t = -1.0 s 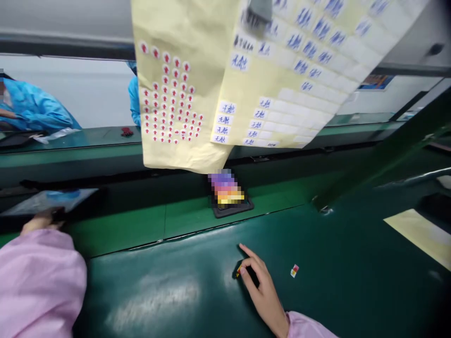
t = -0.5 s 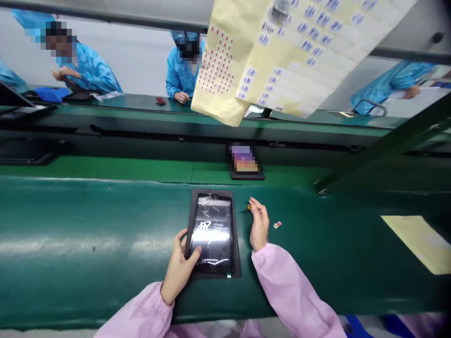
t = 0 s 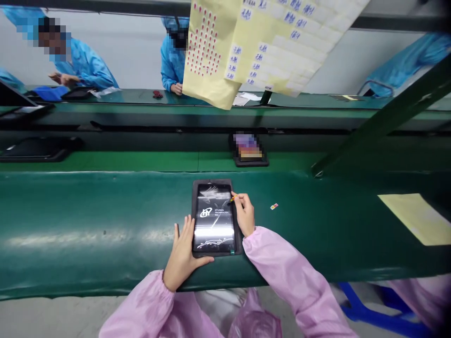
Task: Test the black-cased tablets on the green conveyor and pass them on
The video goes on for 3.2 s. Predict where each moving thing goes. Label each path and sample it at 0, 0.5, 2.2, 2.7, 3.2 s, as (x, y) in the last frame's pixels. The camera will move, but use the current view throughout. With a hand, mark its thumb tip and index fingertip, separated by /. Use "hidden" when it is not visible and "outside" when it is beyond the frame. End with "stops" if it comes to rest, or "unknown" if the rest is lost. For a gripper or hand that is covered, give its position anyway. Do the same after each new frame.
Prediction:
small yellow pin tool: (231, 200) (233, 198) (241, 193) stops
right hand: (236, 197)/(236, 201) (237, 196)/(236, 199) (242, 191)/(244, 193) stops

